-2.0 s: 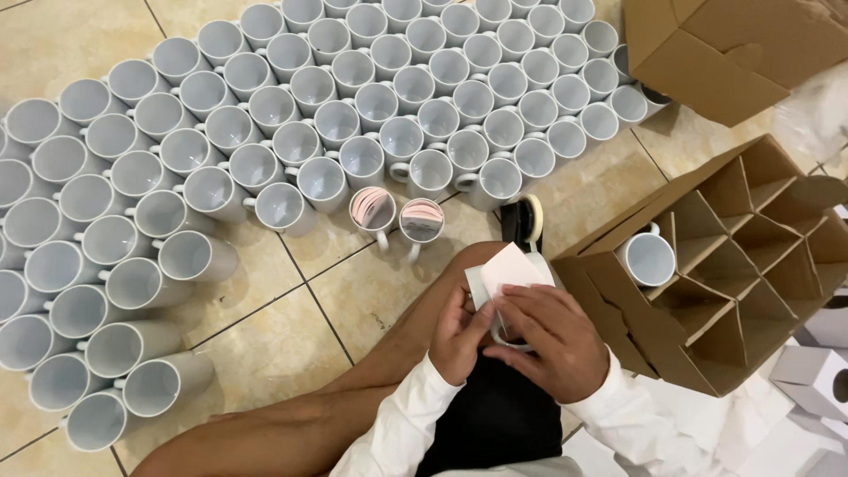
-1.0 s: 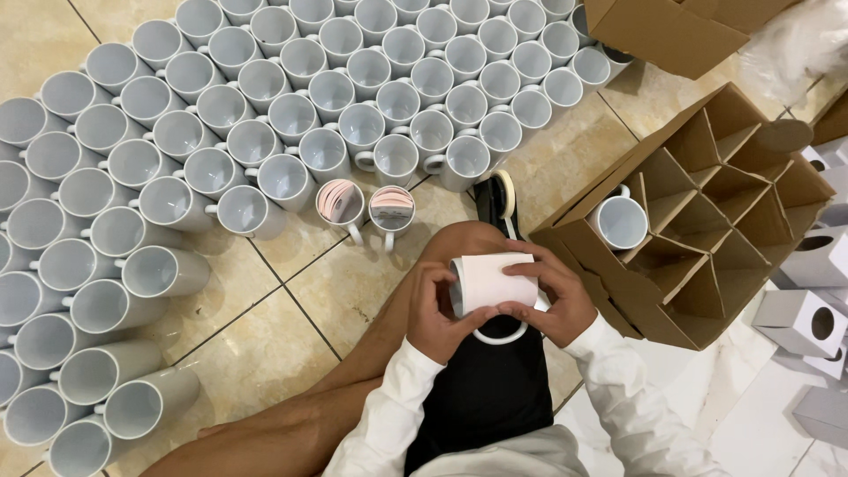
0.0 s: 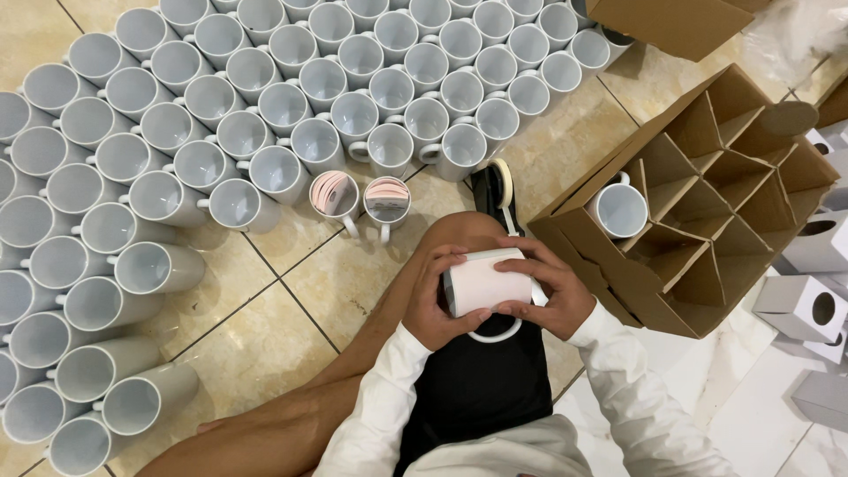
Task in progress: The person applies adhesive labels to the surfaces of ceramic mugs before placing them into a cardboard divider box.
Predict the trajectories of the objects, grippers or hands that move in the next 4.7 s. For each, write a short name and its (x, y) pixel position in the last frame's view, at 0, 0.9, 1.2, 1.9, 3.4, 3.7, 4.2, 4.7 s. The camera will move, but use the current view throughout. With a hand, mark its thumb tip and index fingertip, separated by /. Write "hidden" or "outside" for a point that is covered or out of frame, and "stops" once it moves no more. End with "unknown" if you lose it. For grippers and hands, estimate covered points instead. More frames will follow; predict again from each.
pale pink paper label: (490, 284) (492, 289) (495, 289) (498, 287) (484, 304) (489, 304) (491, 292) (492, 293)
left hand: (490, 313)/(461, 258) (493, 315)/(467, 266) (497, 315)/(471, 268) (499, 312)/(472, 265) (495, 325)/(485, 287) (499, 326)/(488, 287) (490, 321)/(472, 272) (492, 318)/(470, 270)
right hand: (499, 307)/(497, 269) (524, 240)/(525, 229) (508, 235)/(509, 233) (512, 252)/(524, 248) (489, 276)/(496, 257) (491, 268)/(511, 257) (517, 286)/(530, 243) (518, 244)/(522, 231)

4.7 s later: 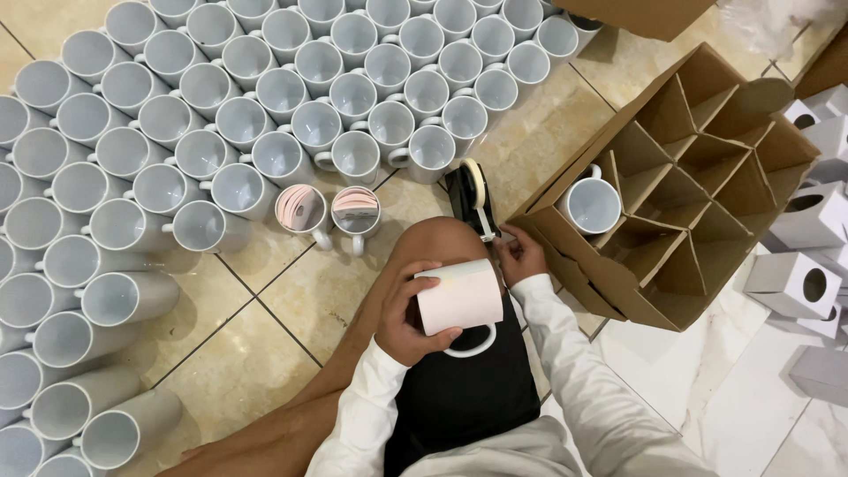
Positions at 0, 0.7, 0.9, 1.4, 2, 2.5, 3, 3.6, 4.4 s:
white ceramic mug: (458, 298) (460, 298) (458, 297) (455, 288) (456, 297) (460, 291) (458, 293) (459, 307) (467, 317)
pale pink paper label: (460, 301) (461, 300) (459, 298) (456, 287) (462, 298) (466, 292) (461, 293) (463, 305) (478, 325)
left hand: (461, 327)/(436, 279) (462, 328)/(438, 278) (460, 326)/(435, 275) (459, 310)/(428, 261) (466, 323)/(436, 277) (463, 322)/(435, 276) (459, 323)/(430, 274) (463, 331)/(436, 281) (472, 351)/(429, 284)
right hand: (499, 241)/(502, 227) (495, 244)/(502, 235) (494, 250)/(518, 244) (518, 279)/(556, 281) (473, 317)/(523, 316) (481, 310)/(516, 305) (474, 303)/(518, 296) (487, 339)/(515, 299) (460, 296)/(430, 305)

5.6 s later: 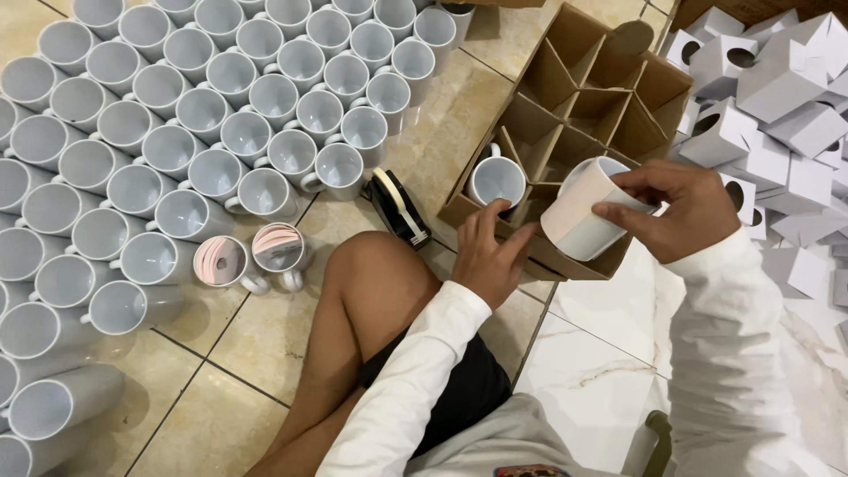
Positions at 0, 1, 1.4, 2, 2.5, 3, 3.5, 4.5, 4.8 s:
white ceramic mug: (592, 208) (561, 211) (554, 209) (555, 210) (561, 214) (543, 215) stops
pale pink paper label: (572, 212) (550, 198) (537, 206) (537, 206) (548, 206) hidden hidden hidden hidden
left hand: (515, 246)/(535, 227) (537, 231)/(529, 229) (539, 233)/(526, 234) (537, 253)/(528, 242) (523, 242)/(522, 250) (527, 234)/(526, 237) (524, 239)/(527, 234) (386, 263)/(393, 253) (162, 393)/(153, 384)
right hand: (599, 207)/(608, 191) (559, 196)/(574, 184) (532, 197)/(553, 184) (534, 207)/(544, 206) (554, 220)/(571, 225) (528, 230)/(525, 215) (563, 254)/(565, 241) (393, 274)/(383, 271) (156, 405)/(144, 410)

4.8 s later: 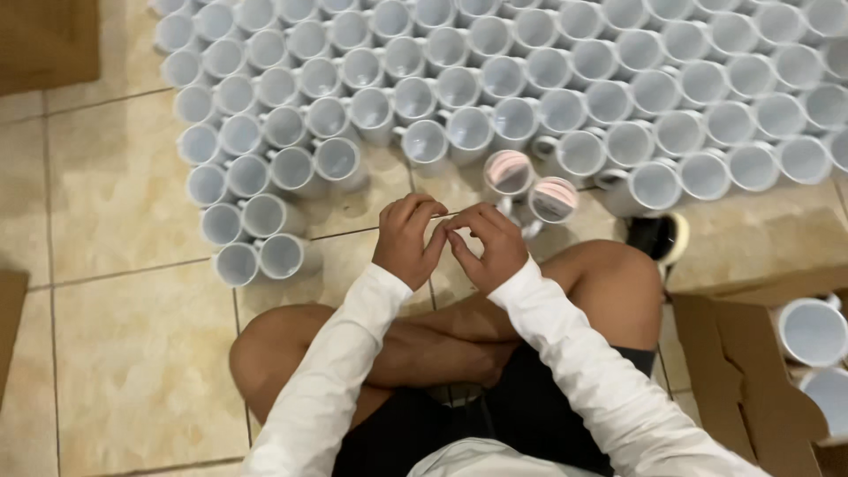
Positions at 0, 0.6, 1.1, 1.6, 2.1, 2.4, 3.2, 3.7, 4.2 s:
white ceramic mug: (341, 163) (327, 158) (353, 174) (481, 240) (462, 221) (442, 204) (431, 202) (429, 199) (428, 193)
left hand: (442, 225)/(445, 214) (348, 192)/(346, 167) (366, 192)/(364, 193) (477, 274)/(473, 229) (459, 234)/(456, 230) (439, 214)/(440, 207) (435, 209)/(433, 204) (434, 208)/(431, 204) (426, 196)/(433, 200)
right hand: (451, 232)/(447, 228) (368, 196)/(365, 189) (383, 201)/(381, 174) (544, 205)/(475, 244) (533, 193)/(503, 195) (511, 178)/(505, 157) (517, 153)/(514, 153) (516, 167)/(520, 156) (516, 145)/(518, 150)

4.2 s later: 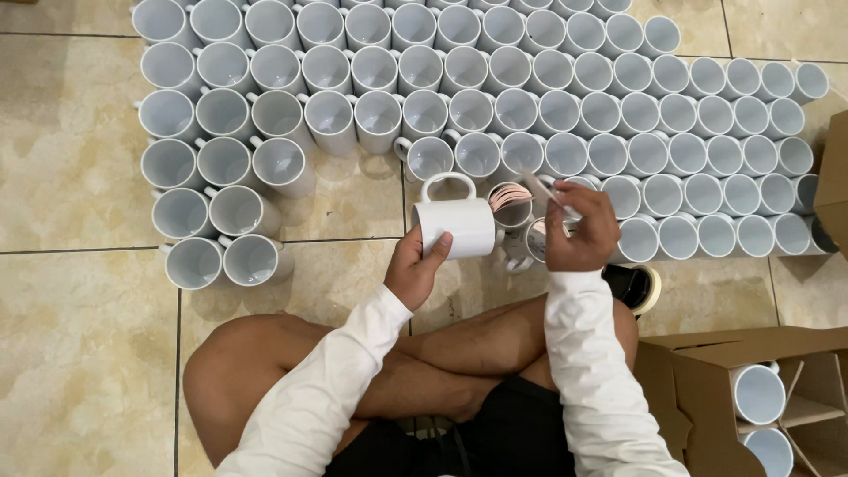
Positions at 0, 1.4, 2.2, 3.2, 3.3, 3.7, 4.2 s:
white ceramic mug: (454, 227) (470, 235) (461, 234) (481, 241) (482, 240) (485, 245) (496, 257)
pale pink paper label: (546, 193) (474, 239) (465, 236) (486, 245) (487, 245) (489, 248) (496, 262)
left hand: (450, 229)/(454, 233) (462, 267)/(438, 200) (454, 264)/(444, 211) (472, 272)/(465, 217) (473, 272)/(465, 215) (472, 277)/(468, 222) (488, 295)/(472, 237)
right hand: (551, 196)/(554, 201) (481, 261)/(502, 222) (482, 257)/(501, 218) (493, 274)/(513, 226) (493, 275)/(514, 225) (495, 280)/(517, 230) (516, 292)/(529, 232)

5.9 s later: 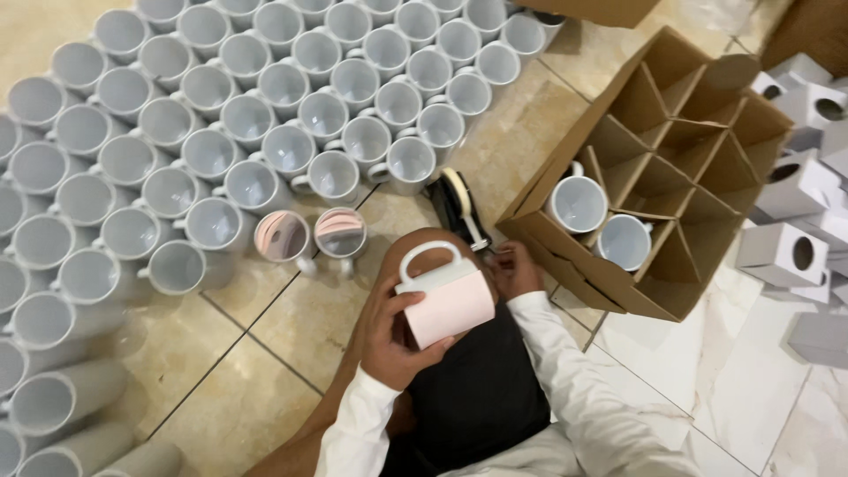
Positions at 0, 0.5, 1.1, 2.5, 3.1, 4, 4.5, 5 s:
white ceramic mug: (445, 301) (437, 319) (441, 318) (436, 312) (435, 309) (363, 308) (378, 303) (378, 300)
pale pink paper label: (449, 309) (438, 331) (442, 333) (439, 320) (439, 317) (369, 314) (384, 307) (381, 300)
left hand: (448, 339)/(420, 299) (445, 358)/(422, 319) (445, 351)/(432, 323) (440, 349)/(412, 313) (440, 348)/(410, 311) (386, 345)/(335, 316) (390, 349)/(342, 316) (382, 343)/(322, 304)
right hand: (488, 259)/(499, 250) (447, 305)/(446, 300) (439, 298)/(456, 288) (478, 242)/(478, 240) (482, 264)/(499, 259) (404, 322)/(443, 292) (411, 324)/(411, 297) (411, 318)/(417, 281)

